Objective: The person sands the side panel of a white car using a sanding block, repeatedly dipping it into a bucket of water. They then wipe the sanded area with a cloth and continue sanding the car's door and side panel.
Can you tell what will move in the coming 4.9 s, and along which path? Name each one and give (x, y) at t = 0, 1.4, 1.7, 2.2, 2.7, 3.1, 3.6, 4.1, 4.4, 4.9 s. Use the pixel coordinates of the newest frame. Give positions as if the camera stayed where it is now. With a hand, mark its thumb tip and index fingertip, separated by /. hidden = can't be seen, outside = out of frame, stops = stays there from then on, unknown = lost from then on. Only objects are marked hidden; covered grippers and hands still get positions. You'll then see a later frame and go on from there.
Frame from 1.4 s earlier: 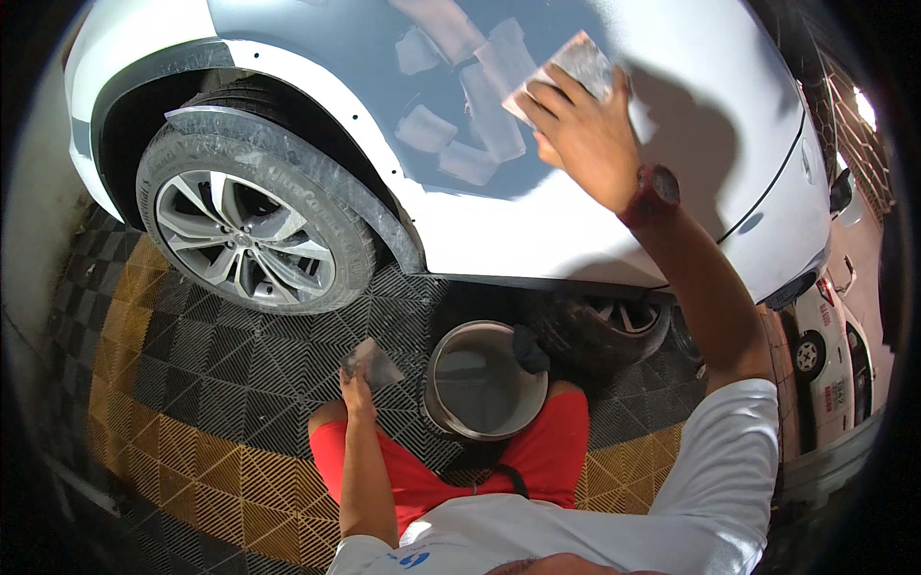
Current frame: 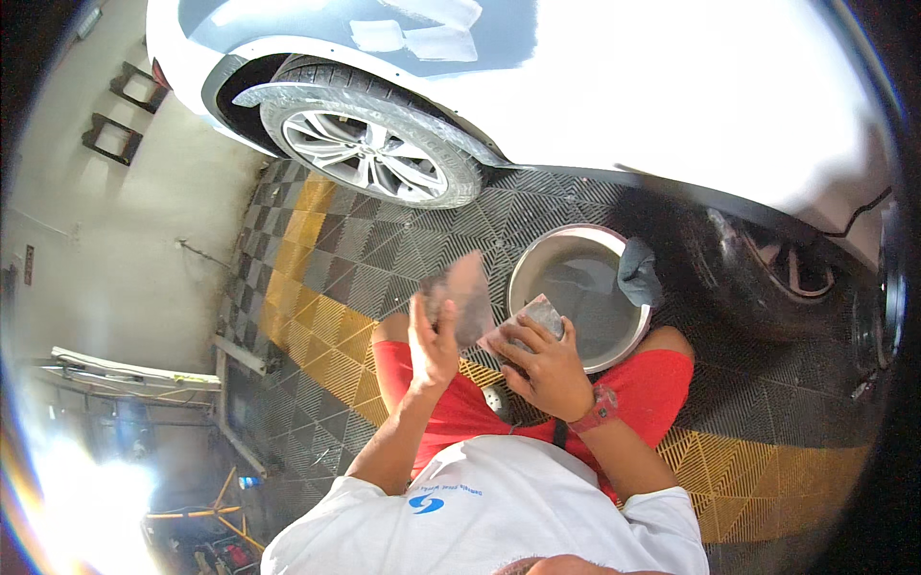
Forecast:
metal putty spreader with pink filler: (524, 328) (549, 289) (548, 290) (555, 293) (563, 298) stops
metal putty spreader with pink filler: (459, 299) (429, 291) (419, 292) (438, 291) (466, 300) (465, 307) (457, 355) (470, 355) (470, 353) (477, 334)
left hand: (443, 309)/(415, 297) (409, 291)/(387, 285) (399, 291)/(382, 285) (422, 291)/(417, 277) (451, 293)/(461, 282) (448, 300)/(460, 287) (444, 340)/(466, 326) (454, 339)/(477, 325) (454, 341)/(476, 326) (460, 321)/(482, 307)
right hand: (511, 368)/(496, 339) (535, 312)/(534, 286) (536, 312)/(535, 287) (542, 321)/(542, 297) (549, 323)/(551, 301) (549, 326)/(550, 303) (548, 334)/(547, 309) (549, 332)/(551, 306) stops

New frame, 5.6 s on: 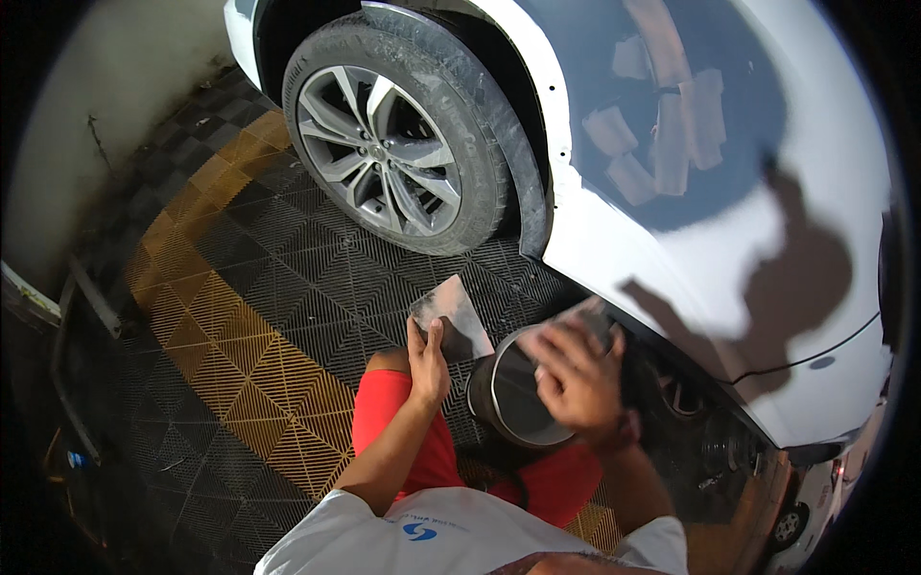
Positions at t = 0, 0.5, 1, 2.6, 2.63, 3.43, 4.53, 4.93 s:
metal putty spreader with pink filler: (568, 331) (612, 4) outside (535, 403) (538, 411) (629, 508) hidden (623, 23)
metal putty spreader with pink filler: (452, 321) (471, 326) (472, 325) (478, 375) (477, 384) (512, 509) (295, 402) (115, 348)
left hand: (442, 323)/(439, 309) (464, 321)/(460, 311) (461, 318)/(445, 313) (469, 370)/(448, 360) (468, 375)/(444, 366) (511, 519)/(434, 496) (242, 385)/(239, 359) (95, 321)/(99, 317)
right hand: (546, 370)/(539, 340) (587, 45)/(570, 11) (583, 34)/(568, 5) (523, 425)/(516, 406) (522, 437)/(513, 418) (610, 566)/(592, 528) unknown

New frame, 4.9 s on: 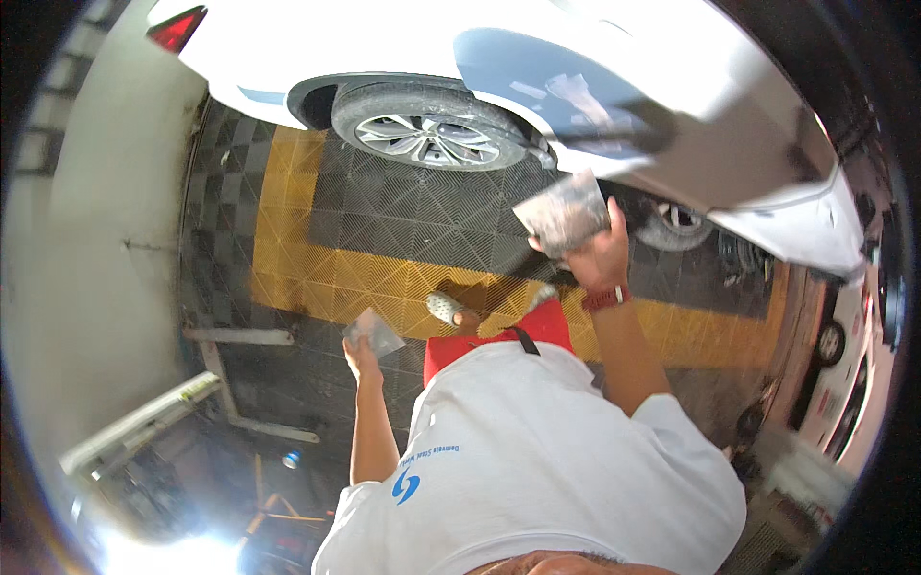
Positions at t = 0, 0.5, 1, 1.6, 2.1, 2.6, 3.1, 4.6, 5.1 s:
metal putty spreader with pink filler: (563, 214) (502, 139) (495, 106) (461, 82) (508, 90) (533, 97) (528, 110) (504, 99) (495, 96)
metal putty spreader with pink filler: (374, 335) (312, 298) (268, 253) (282, 148) (298, 141) (315, 145) (325, 141) (330, 127) (346, 136)
left hand: (360, 333)/(345, 332) (296, 297)/(298, 296) (257, 238)/(257, 241) (284, 136)/(286, 134) (303, 128)/(308, 125) (315, 144)/(325, 136) (327, 137)/(339, 126) (332, 119)/(341, 105) (344, 128)/(355, 112)
right hand: (612, 200)/(570, 183) (541, 130)/(514, 122) (514, 97)/(508, 95) (449, 77)/(477, 73) (499, 91)/(514, 86) (520, 93)/(533, 93) (516, 104)/(526, 103) (493, 96)/(505, 92) (484, 93)/(498, 90)

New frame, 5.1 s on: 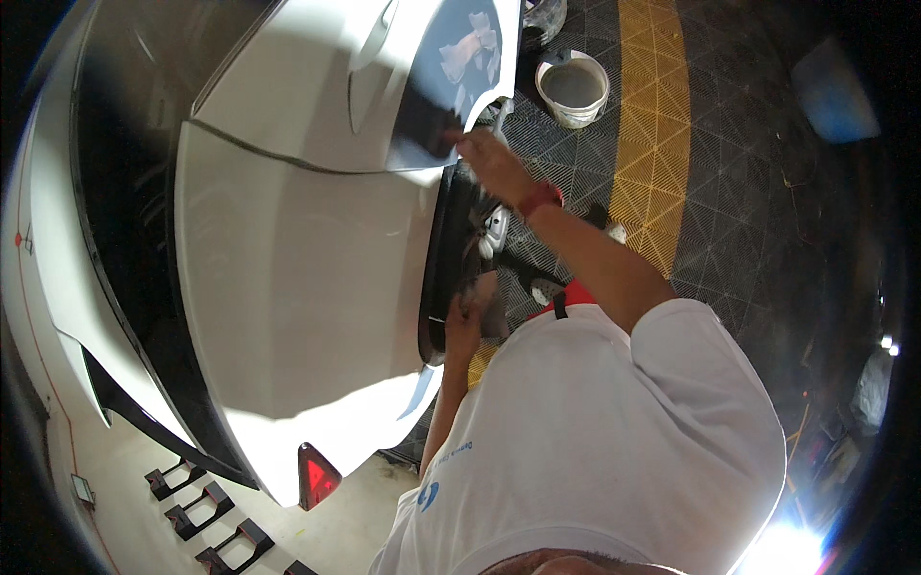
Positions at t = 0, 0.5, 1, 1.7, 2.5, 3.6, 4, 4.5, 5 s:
metal putty spreader with pink filler: (458, 139) (611, 178) (749, 128) (804, 99) (791, 35) outside outside outside outside
metal putty spreader with pink filler: (482, 302) (548, 191) (708, 90) (762, 20) outside outside outside outside outside
left hand: (475, 303)/(456, 292) (531, 189)/(515, 181) (707, 76)/(699, 70) (758, 10)/(749, 10) outside outside outside outside outside
right hand: (457, 149)/(450, 138) (620, 192)/(601, 149) (751, 142)/(756, 109) (805, 94)/(799, 86) (799, 31)/(792, 30) outside outside outside outside

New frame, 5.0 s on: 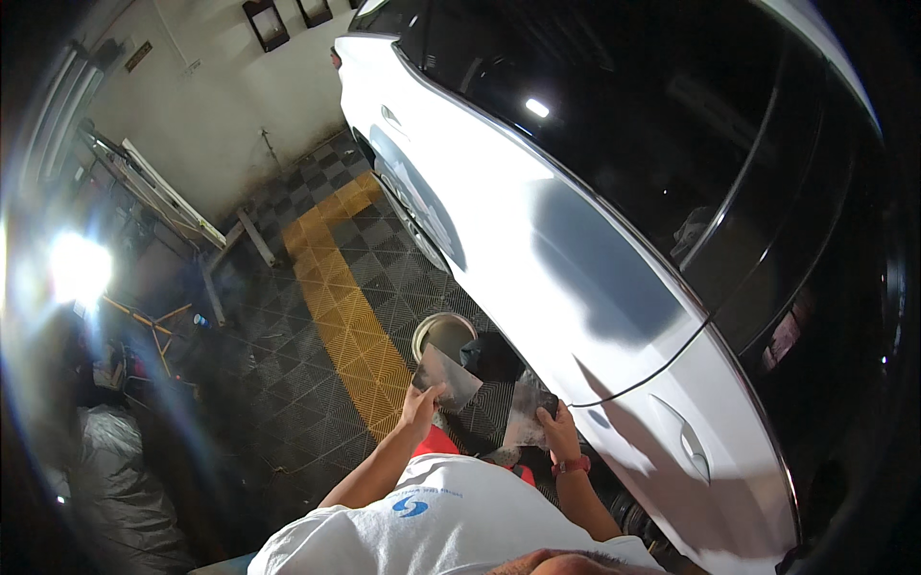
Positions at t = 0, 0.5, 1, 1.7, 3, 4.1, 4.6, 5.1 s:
metal putty spreader with pink filler: (530, 413) (526, 397) (498, 458) outside hidden outside outside outside
metal putty spreader with pink filler: (446, 378) (444, 345) (466, 402) outside hidden hidden hidden hidden
left hand: (442, 384)/(438, 373) (433, 352)/(436, 337) (452, 414)/(465, 411) outside outside unknown
right hand: (539, 407)/(540, 397) (536, 396)/(546, 384) (506, 466)/(518, 460) outside unknown

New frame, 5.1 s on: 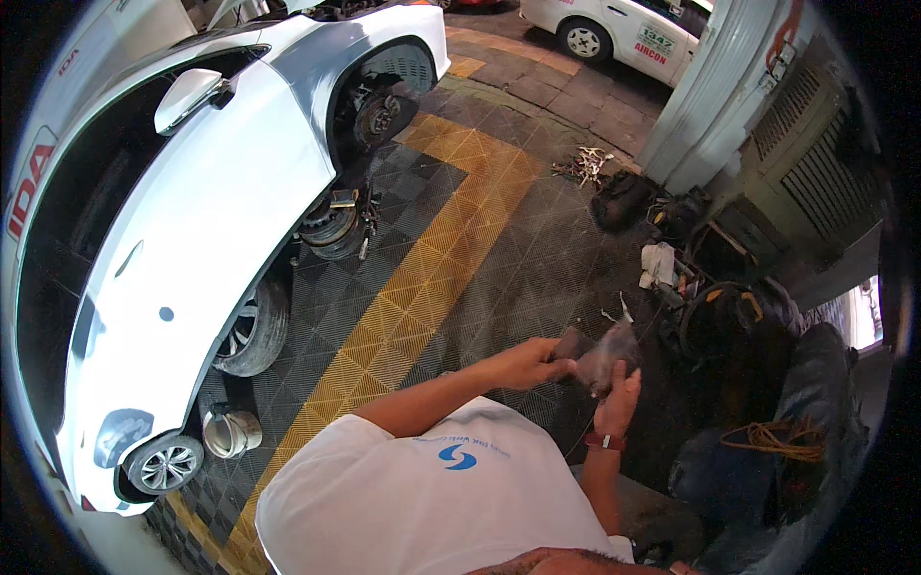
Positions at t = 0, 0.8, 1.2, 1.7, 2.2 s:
metal putty spreader with pink filler: (610, 358) (585, 360) (602, 347) (587, 349) (578, 347)
metal putty spreader with pink filler: (573, 349) (528, 301) (544, 324) (556, 345) (516, 347)
left hand: (577, 366)/(570, 365) (526, 311)/(519, 317) (545, 334)/(541, 331) (554, 371)/(546, 371) (494, 351)/(494, 350)
right hand: (613, 362)/(613, 357) (579, 366)/(583, 357) (615, 348)/(626, 338) (582, 352)/(588, 334) (592, 352)/(591, 332)

